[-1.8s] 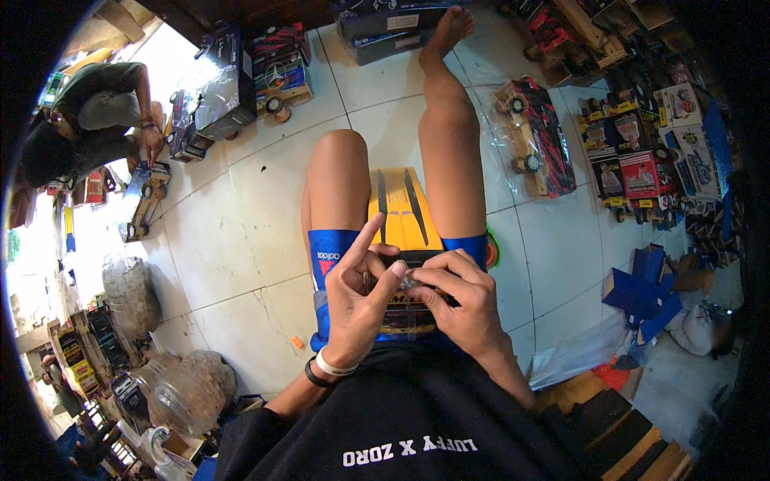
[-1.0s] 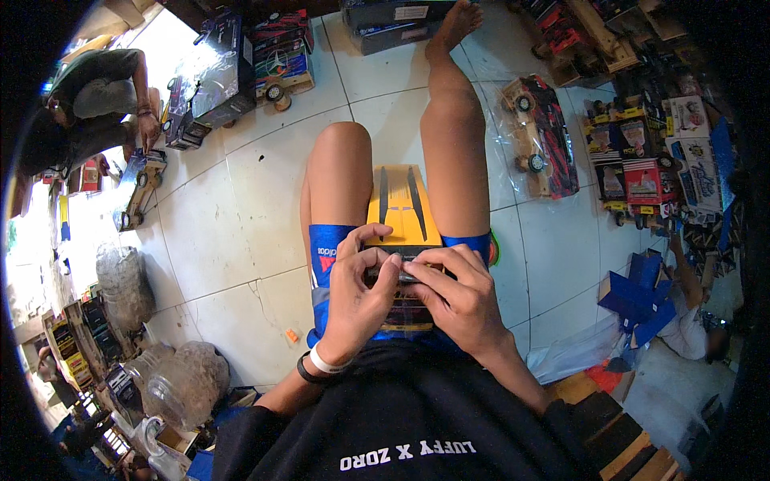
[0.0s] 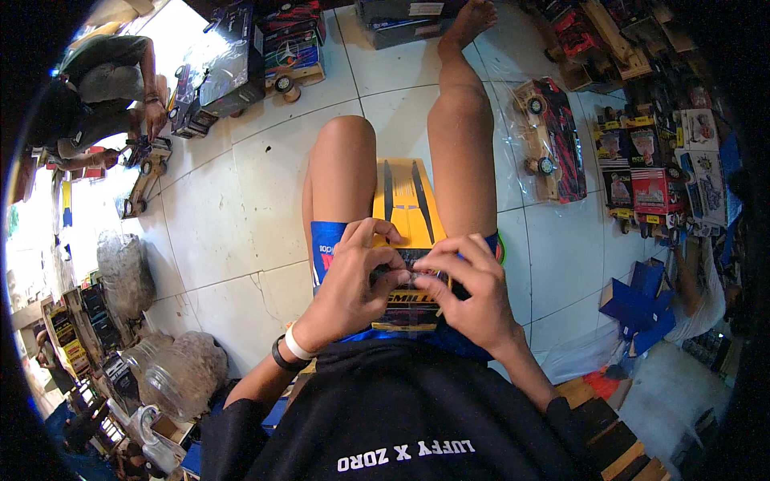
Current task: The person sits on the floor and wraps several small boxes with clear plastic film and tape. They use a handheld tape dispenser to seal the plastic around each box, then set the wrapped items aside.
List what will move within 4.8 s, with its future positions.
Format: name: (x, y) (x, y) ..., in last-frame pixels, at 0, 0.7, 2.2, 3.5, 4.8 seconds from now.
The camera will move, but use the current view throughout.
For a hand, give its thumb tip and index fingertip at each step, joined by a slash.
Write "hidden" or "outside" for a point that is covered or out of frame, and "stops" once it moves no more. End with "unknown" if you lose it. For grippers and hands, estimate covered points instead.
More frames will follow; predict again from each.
yellow toy truck in clear plastic wrap: (407, 248) (405, 249) (395, 258) (357, 198) (367, 201)
left hand: (401, 278)/(397, 271) (382, 288)/(401, 269) (379, 263)/(378, 263) (367, 199)/(361, 185) (376, 194)/(378, 180)
right hand: (420, 281)/(425, 264) (426, 292)/(428, 262) (416, 251)/(411, 231) (389, 184)/(385, 176) (389, 159)/(398, 126)

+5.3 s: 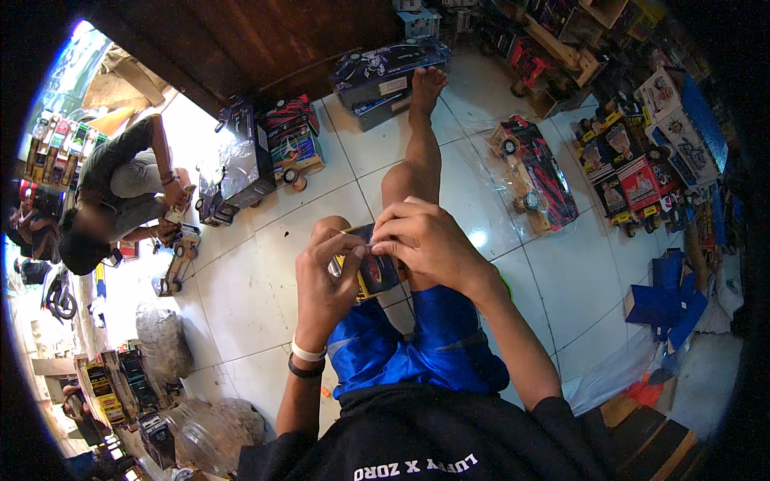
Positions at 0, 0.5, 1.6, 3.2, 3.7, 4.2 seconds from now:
left hand: (359, 255)/(361, 246) (368, 261)/(372, 248) (362, 264)/(369, 250) (362, 255)/(360, 246) (359, 271)/(371, 256) (364, 263)/(369, 246)

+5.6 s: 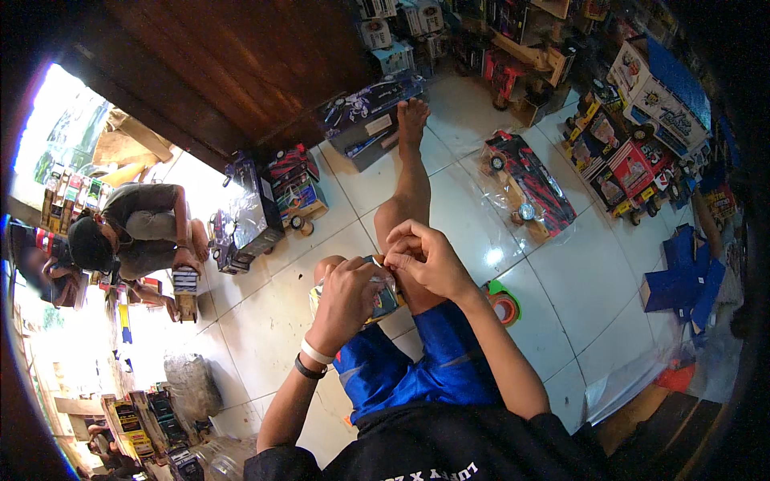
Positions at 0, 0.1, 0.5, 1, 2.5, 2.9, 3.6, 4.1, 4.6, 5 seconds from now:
yellow toy truck in clear plastic wrap: (371, 292) (374, 294) (370, 298) (373, 298) (378, 325) stops
left hand: (371, 288)/(380, 273) (370, 283)/(379, 278) (368, 275)/(371, 269) (356, 289)/(358, 282) (368, 336)/(365, 331) (377, 327)/(370, 323) (377, 332)/(365, 324) (377, 333)/(366, 326) (376, 335)/(374, 328) (380, 335)/(379, 328)
right hand: (385, 263)/(384, 245) (386, 268)/(380, 248) (365, 278)/(365, 267) (365, 247)/(355, 254) (396, 327)/(399, 319) (394, 319)/(385, 314) (393, 328)/(389, 312) (396, 326)/(381, 310) (397, 333)/(386, 316) (395, 330)/(400, 322)

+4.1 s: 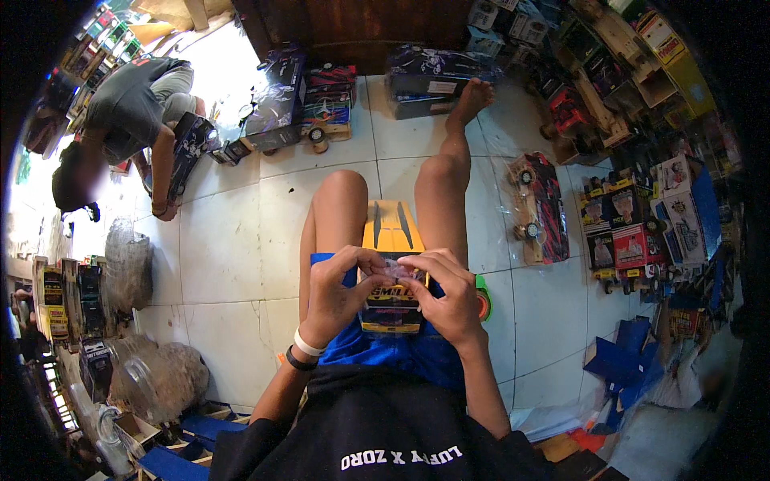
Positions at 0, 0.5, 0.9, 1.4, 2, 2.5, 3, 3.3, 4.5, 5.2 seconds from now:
left hand: (383, 277)/(377, 265) (383, 279)/(385, 271) (386, 281)/(391, 273) (389, 282)/(382, 282) (385, 289)/(398, 275) (390, 279)/(392, 279) (387, 285)/(397, 274) (386, 281)/(391, 276) (386, 285)/(390, 281) (381, 303)/(387, 297)
right hand: (406, 278)/(404, 255) (403, 285)/(403, 263) (405, 281)/(411, 275) (403, 280)/(412, 260) (407, 265)/(423, 248) (408, 285)/(408, 274) (406, 277)/(408, 282) (410, 279)/(413, 273) (407, 290)/(411, 279) (404, 290)/(408, 287)

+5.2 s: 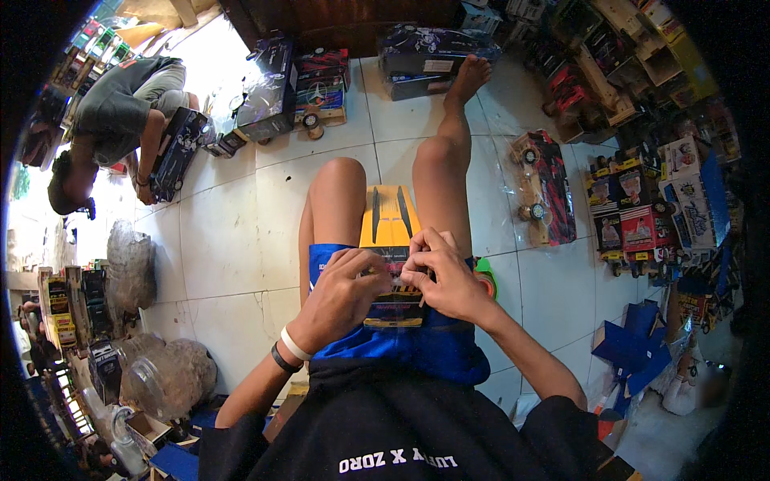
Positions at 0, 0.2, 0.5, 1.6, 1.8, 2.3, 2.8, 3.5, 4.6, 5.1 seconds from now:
yellow toy truck in clear plastic wrap: (392, 257) (393, 256) (393, 256) (390, 255) (392, 257) (389, 256) (390, 251) (395, 233) (395, 230) (391, 226)
left hand: (379, 292)/(385, 285) (378, 283)/(388, 273) (379, 283)/(387, 275) (385, 295)/(398, 279) (385, 292)/(393, 284) (385, 301)/(387, 283) (377, 269)/(386, 253) (382, 217)/(390, 207) (385, 214)/(395, 194) (395, 149)/(392, 122)
right hand: (404, 277)/(408, 274) (404, 276)/(407, 270) (404, 291)/(404, 266) (409, 275)/(414, 261) (408, 296)/(408, 282) (401, 284)/(406, 282) (401, 254)/(406, 252) (399, 205)/(406, 205) (412, 221)/(408, 184) (383, 176)/(382, 166)

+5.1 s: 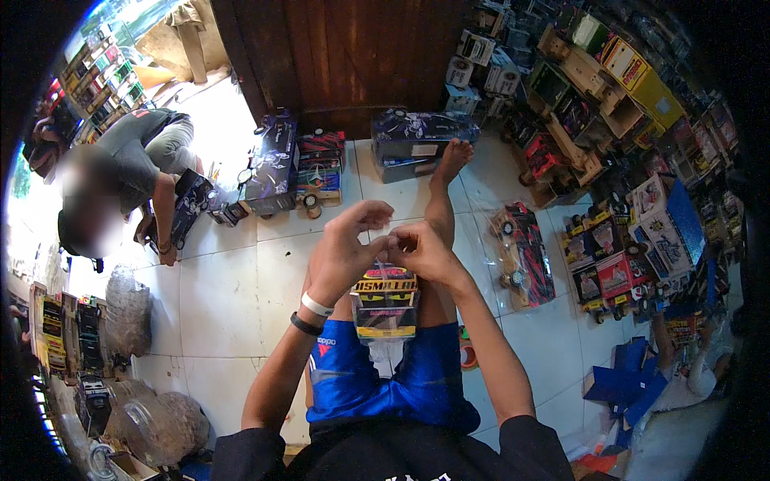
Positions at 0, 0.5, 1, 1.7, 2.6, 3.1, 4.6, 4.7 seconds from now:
left hand: (390, 234)/(388, 212) (381, 241)/(378, 231) (378, 244)/(373, 238) (379, 248)/(374, 256) (375, 263)/(369, 254) (370, 270)/(376, 262) (371, 274)/(375, 270) (370, 275)/(373, 270)
right hand: (379, 257)/(378, 248) (394, 231)/(394, 226) (385, 252)/(385, 249) (391, 256)/(392, 250) (383, 260)/(380, 245) (383, 257)/(384, 244) (385, 271)/(390, 273) (385, 271)/(390, 274)

